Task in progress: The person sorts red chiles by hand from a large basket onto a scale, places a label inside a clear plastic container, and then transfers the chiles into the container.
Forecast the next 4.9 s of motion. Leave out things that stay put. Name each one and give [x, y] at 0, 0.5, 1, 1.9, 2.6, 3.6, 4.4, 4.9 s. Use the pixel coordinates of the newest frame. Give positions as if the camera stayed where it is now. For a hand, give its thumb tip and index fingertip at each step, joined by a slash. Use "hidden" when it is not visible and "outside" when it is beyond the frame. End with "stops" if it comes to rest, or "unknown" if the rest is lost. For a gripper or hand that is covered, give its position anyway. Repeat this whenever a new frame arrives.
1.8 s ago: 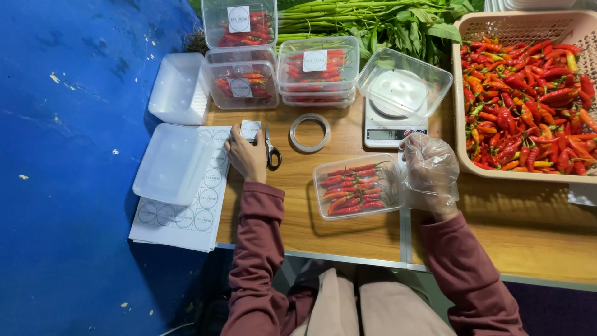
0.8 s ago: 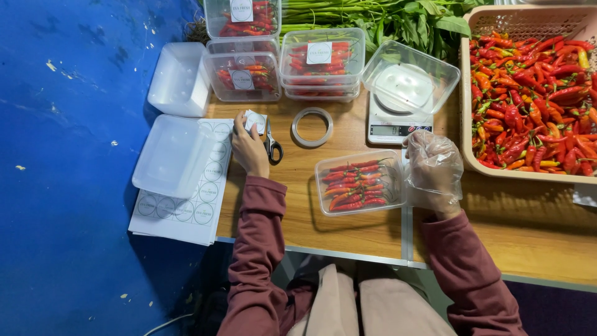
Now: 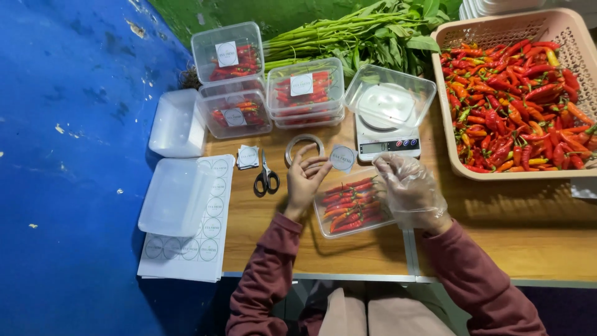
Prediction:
square white label with round logo: [342, 158] [357, 171] [357, 199] stops
roll of clear tape: [305, 153] [305, 153] [305, 153] [305, 153] [304, 153] [360, 173] [361, 180] [350, 182]
left hand: [330, 165]/[313, 143] [345, 180]/[338, 166] [349, 182]/[346, 173] [351, 192]/[346, 181] [308, 168]/[315, 162] [339, 182]/[347, 176] [337, 177]/[338, 174] [319, 164]/[319, 165]
right hand: [378, 161]/[371, 161] [374, 166]/[366, 168] [359, 188]/[361, 201] [376, 185]/[370, 192] [376, 171]/[382, 175] [380, 174]/[377, 152] [377, 175]/[379, 159] [370, 197]/[360, 184]

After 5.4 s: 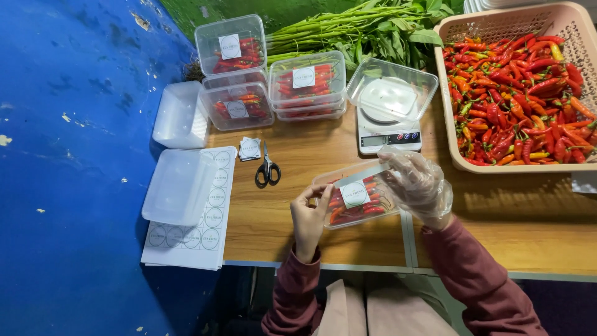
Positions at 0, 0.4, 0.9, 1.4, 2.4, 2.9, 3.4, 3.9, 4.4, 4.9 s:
roll of clear tape: [396, 169] [369, 176] [406, 167] [412, 174] [407, 178] [408, 178] [408, 179] [406, 181] [400, 181] [401, 183]
left hand: [332, 187]/[333, 187] [332, 196]/[330, 199] [327, 198]/[325, 200] [329, 196]/[325, 200] [330, 198]/[329, 203] [330, 198]/[329, 204] [330, 198]/[330, 203] [333, 198]/[329, 199] [328, 189]/[328, 183] [357, 189]/[355, 178]
right hand: [381, 172]/[382, 161] [383, 166]/[380, 166] [405, 161]/[397, 161] [433, 169]/[405, 165] [398, 192]/[404, 169] [400, 192]/[405, 173] [396, 187]/[408, 182] [397, 191]/[407, 172] [397, 195]/[394, 171] [391, 190]/[395, 178]

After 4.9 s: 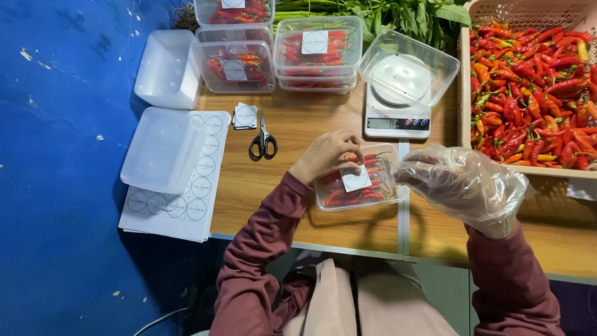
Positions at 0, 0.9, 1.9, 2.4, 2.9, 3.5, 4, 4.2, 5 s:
left hand: [360, 172]/[359, 160] [359, 191]/[349, 145] [366, 184]/[349, 143] [365, 184]/[348, 145] [365, 184]/[349, 146] [365, 186]/[350, 147] [366, 187]/[352, 147] [366, 188]/[351, 148] [365, 185]/[354, 153]
right hand: [401, 178]/[406, 166] [400, 169]/[395, 165] [400, 161]/[405, 153] [401, 163]/[411, 166] [420, 167]/[409, 160] [439, 161]/[383, 166] [434, 162]/[394, 165] [434, 165]/[400, 163] [430, 167]/[403, 153]

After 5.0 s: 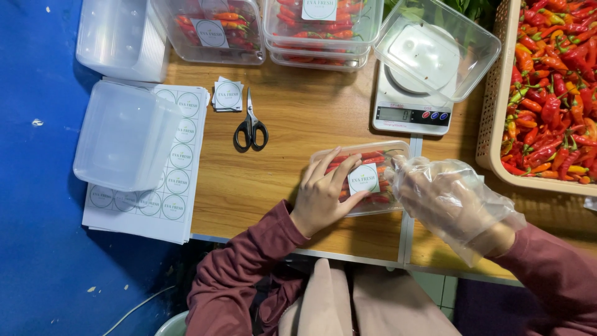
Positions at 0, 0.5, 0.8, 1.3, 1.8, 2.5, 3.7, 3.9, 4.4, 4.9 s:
small black-handled scissors: [250, 124] [250, 124] [250, 124] [250, 124] [250, 124] [245, 120] [241, 193] [249, 177] [414, 222] [399, 201]
left hand: [368, 193]/[358, 156] [378, 218]/[346, 177] [398, 216]/[371, 174] [405, 212]/[383, 178] [403, 184]/[398, 169] [366, 180]/[363, 168] [401, 177]/[407, 163] [404, 175]/[408, 158] [406, 179]/[408, 167] [406, 178]/[406, 165]
right hand: [446, 179]/[415, 158] [443, 178]/[415, 156] [419, 175]/[395, 157] [387, 170]/[383, 164] [351, 136]/[303, 128] [243, 172]/[246, 170] [279, 197]/[262, 174] [303, 230]/[287, 203] [412, 244]/[422, 228] [405, 216]/[403, 216]

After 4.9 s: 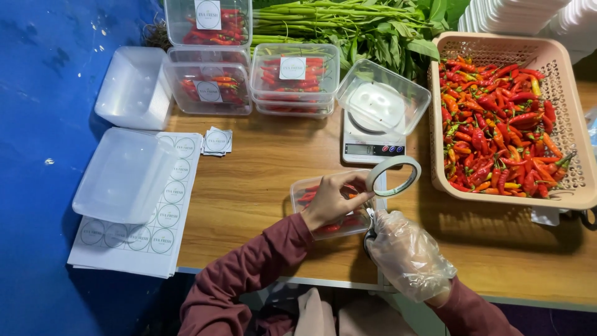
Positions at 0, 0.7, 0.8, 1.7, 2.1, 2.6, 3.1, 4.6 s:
square white label with round logo: [338, 199] [338, 199] [338, 199] [338, 199] [336, 196] [335, 199] [339, 202] [290, 55]
clear lidded container of red chiles: [338, 204] [338, 204] [338, 204] [338, 204] [334, 198] [333, 201] [338, 205] [291, 60]
roll of clear tape: [394, 176] [391, 172] [392, 170] [377, 150] [292, 115] [238, 117] [235, 121] [237, 129]
small black-handled scissors: [373, 222] [373, 214] [373, 210] [375, 211] [360, 242] [373, 227] [388, 188] [350, 52]
left hand: [373, 196]/[372, 185] [373, 190]/[371, 181] [373, 189]/[371, 180] [363, 171]/[359, 166] [287, 137]/[285, 133] [236, 135]/[234, 131] [229, 140]/[230, 135] [235, 143]/[236, 140]
right hand: [379, 235]/[377, 234] [369, 218]/[364, 219] [378, 213]/[372, 213] [399, 234]/[395, 231] [396, 208]/[393, 205] [381, 200]/[378, 195] [378, 195]/[376, 188] [336, 64]/[342, 71]

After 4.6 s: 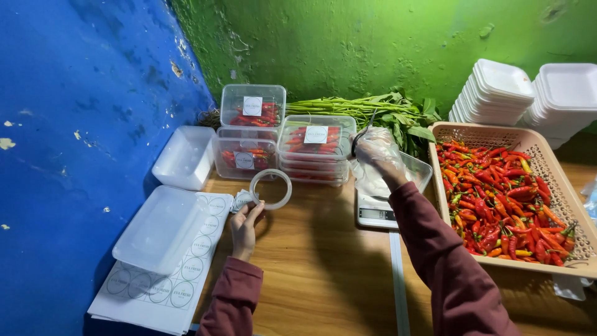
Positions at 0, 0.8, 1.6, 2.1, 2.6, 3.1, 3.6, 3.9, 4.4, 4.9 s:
roll of clear tape: [271, 189] [263, 187] [274, 193] [282, 201] stops
small black-handled scissors: [361, 135] [422, 155] [381, 253] [379, 252] [376, 257] [365, 257] [370, 249] [368, 248] [289, 238] [271, 241]
left hand: [264, 203]/[264, 201] [256, 202]/[257, 202] [265, 206]/[267, 206] [276, 212]/[276, 216] [260, 210]/[261, 217] [194, 174]/[192, 166] [193, 167]/[192, 178] [190, 168]/[190, 177] [193, 167]/[191, 174] [192, 167]/[193, 171]
right hand: [350, 143]/[355, 149] [402, 139]/[402, 145] [365, 250]/[367, 246] [362, 250]/[365, 252] [360, 252]/[363, 255] [360, 259]/[352, 246] [368, 261]/[362, 234] [366, 256]/[360, 233] [302, 237]/[298, 231] [238, 222]/[251, 226]

